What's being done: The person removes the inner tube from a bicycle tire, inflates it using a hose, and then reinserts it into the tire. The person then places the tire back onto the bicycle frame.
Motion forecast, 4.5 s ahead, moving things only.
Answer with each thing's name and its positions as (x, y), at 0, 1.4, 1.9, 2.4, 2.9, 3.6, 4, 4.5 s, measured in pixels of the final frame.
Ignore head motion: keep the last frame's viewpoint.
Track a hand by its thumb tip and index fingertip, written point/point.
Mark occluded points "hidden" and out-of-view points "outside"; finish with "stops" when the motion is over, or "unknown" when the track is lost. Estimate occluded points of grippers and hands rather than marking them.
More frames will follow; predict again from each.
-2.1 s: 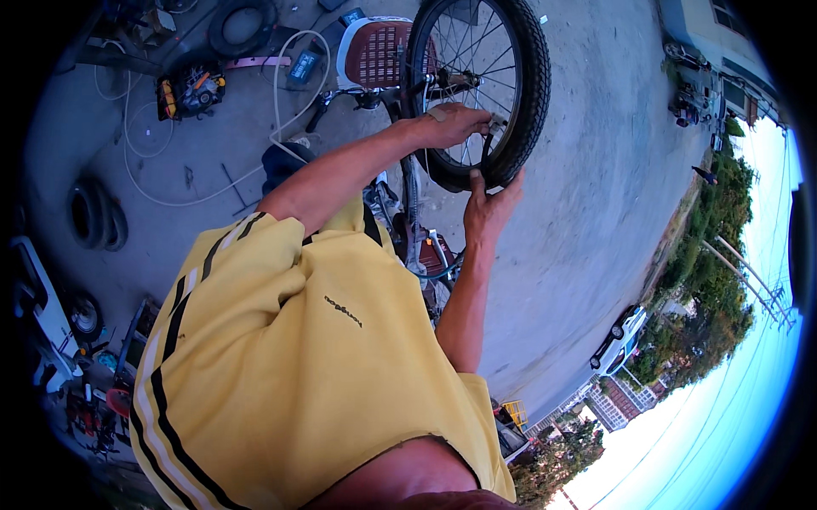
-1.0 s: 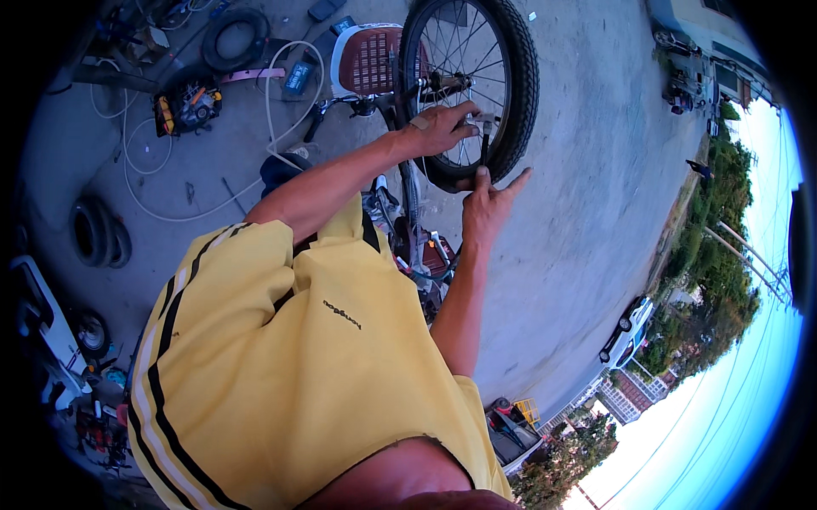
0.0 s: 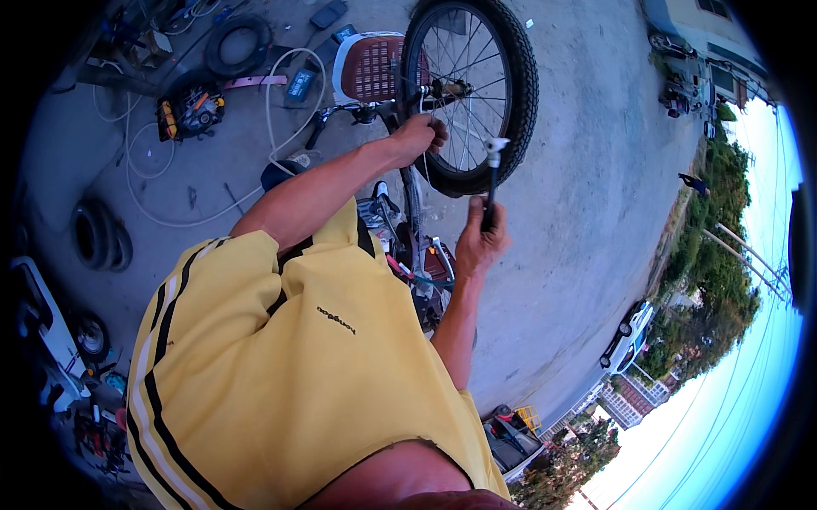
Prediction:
left hand: (438, 133)/(445, 130) (477, 145)/(475, 149) (480, 149)/(480, 151) (479, 146)/(483, 140) (479, 153)/(484, 141) (478, 155)/(481, 143) (482, 153)/(486, 145) (481, 152)/(484, 150)
right hand: (482, 199)/(483, 200) (510, 161)/(518, 156) (514, 158)/(521, 152) (518, 152)/(524, 146) (517, 153)/(523, 148) stops

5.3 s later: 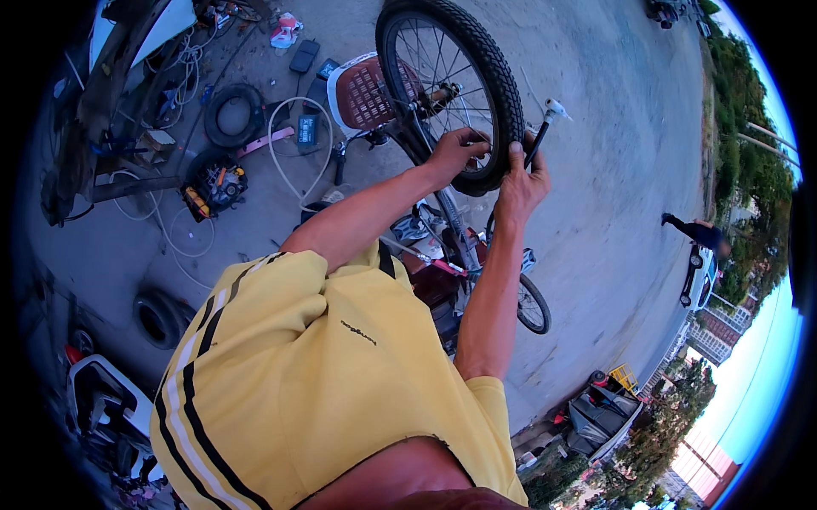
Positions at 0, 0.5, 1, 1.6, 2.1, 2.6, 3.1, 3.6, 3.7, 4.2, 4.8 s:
air hose with red tire inflator: (444, 266) (450, 265) (448, 266) (488, 257) (440, 397) (359, 465) (428, 467) (452, 464) (457, 462) (490, 460) (521, 428)
left hand: (485, 146)/(487, 139) (479, 143)/(483, 137) (480, 142)/(477, 134) (412, 239)/(422, 221) (337, 226)/(341, 222) (370, 351)/(378, 347) (458, 410)/(463, 408) (478, 426)/(482, 425) (484, 427)/(488, 425) (488, 431)/(493, 431) (513, 372)/(517, 369)
right hand: (517, 143)/(525, 133) (514, 143)/(523, 134) (511, 139)/(520, 130) (637, 440)/(649, 411) outside outside outside outside outside (477, 507)/(480, 504) (532, 471)/(534, 468)

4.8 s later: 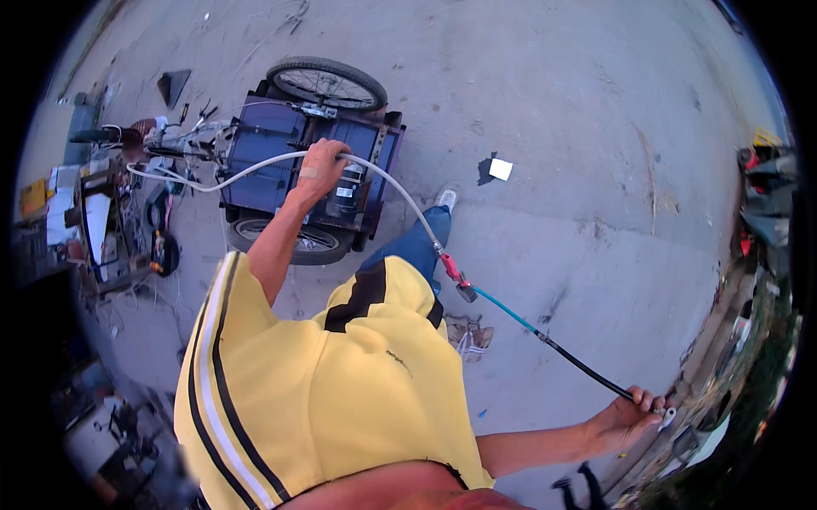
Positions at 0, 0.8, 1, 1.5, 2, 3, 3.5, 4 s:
air hose with red tire inflator: (453, 272) (480, 70) (500, 64) (450, 19) (394, 31) (379, 54) stops
left hand: (343, 162)/(346, 151) (392, 44)/(381, 36) (408, 69)/(400, 69) (400, 84)/(379, 111) (354, 89)/(343, 110) (369, 84)/(355, 107) (371, 89)/(366, 107) (355, 86)/(352, 100)
right hand: (659, 421)/(671, 403) (673, 23)/(662, 13) outside outside outside (397, 29)/(404, 35) (396, 25)/(402, 30) (388, 31)/(396, 36)

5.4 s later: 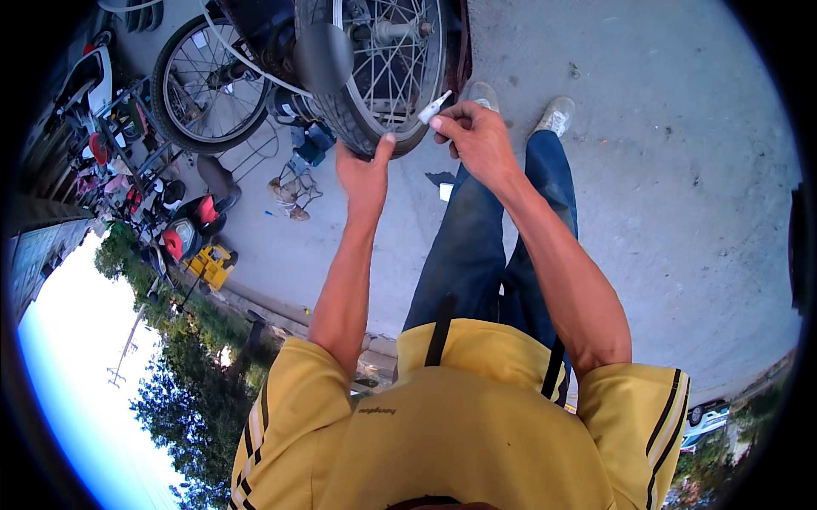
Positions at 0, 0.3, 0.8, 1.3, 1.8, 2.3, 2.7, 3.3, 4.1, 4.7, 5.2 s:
air hose with red tire inflator: (437, 110) (430, 109) (483, 131) (491, 131) (404, 109) (405, 108) (409, 111) (457, 125) (461, 126) (366, 220) (336, 236)
spoked wheel with dusty gray tire: (374, 45) (370, 52) (368, 54) (367, 56) (375, 44) (368, 34) (370, 37) (367, 60) (363, 53) stops
left hand: (393, 140)/(369, 123) (387, 152)/(377, 122) (391, 136)/(367, 126) (394, 135)/(369, 127) (403, 130)/(386, 122) (402, 125)/(387, 125) (403, 128)/(383, 124) (378, 138)/(350, 124) (479, 116)/(477, 113) (384, 196)/(392, 205) (348, 206)/(354, 215)
right hand: (435, 121)/(441, 124) (426, 118)/(432, 119) (403, 111)/(407, 108) (402, 116)/(404, 109) (412, 122)/(411, 112) (413, 120)/(409, 90) (413, 122)/(421, 99) (486, 178)/(494, 181) (494, 205)/(497, 221) (491, 183)/(493, 185) (477, 171)/(505, 138)

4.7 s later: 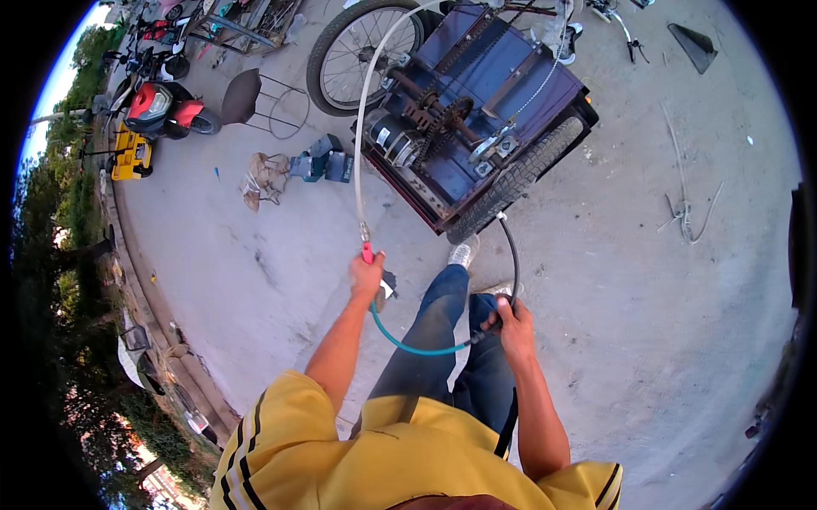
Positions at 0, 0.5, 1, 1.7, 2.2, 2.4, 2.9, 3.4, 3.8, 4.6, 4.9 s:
air hose with red tire inflator: (369, 258) (346, 248) (340, 229) (360, 242) (372, 233) (375, 228) (392, 238) (411, 262) (422, 262) (418, 272) (420, 277)
left hand: (382, 252)/(378, 263) (367, 236)/(358, 245) (359, 239)/(343, 238) (370, 248)/(355, 245) (384, 238)/(370, 236) (393, 231)/(380, 237) (422, 242)/(409, 240) (503, 187)/(481, 146) (479, 172)/(459, 145) (512, 144)/(477, 133) (417, 188)/(398, 172)
right hand: (502, 298)/(494, 301) (501, 287)/(518, 281) (496, 189)/(536, 196) (524, 174)/(559, 194) (524, 177)/(553, 197) (462, 230)/(495, 229) (388, 302)/(410, 276) (412, 322)/(427, 298) (421, 322)/(435, 299) (418, 335)/(431, 312) (425, 339)/(434, 317)

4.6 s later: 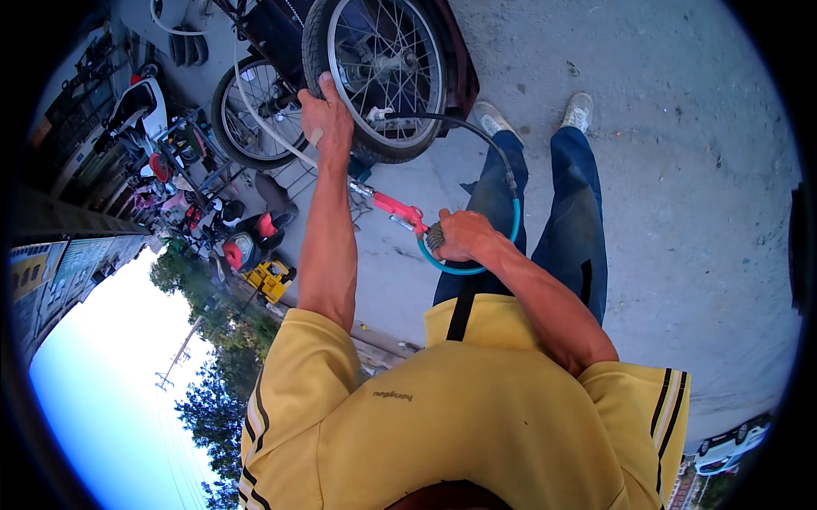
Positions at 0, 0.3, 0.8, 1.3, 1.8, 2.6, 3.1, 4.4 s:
air hose with red tire inflator: (400, 210) (400, 215) (385, 213) (374, 199) (390, 158) (387, 158) (386, 160) (358, 219)
left hand: (326, 76)/(316, 96) (327, 175)/(318, 174) (388, 187)/(393, 198) (388, 180)/(379, 179) (417, 146)/(393, 153) (410, 145)/(389, 143) (409, 144)/(389, 144) (362, 209)/(349, 206)
right hand: (441, 255)/(449, 224) (442, 258)/(452, 226) (428, 263)/(441, 230) (397, 135)/(415, 121) (404, 102)/(416, 100) (405, 100)/(412, 115) (398, 103)/(407, 120) (411, 114)/(414, 107)

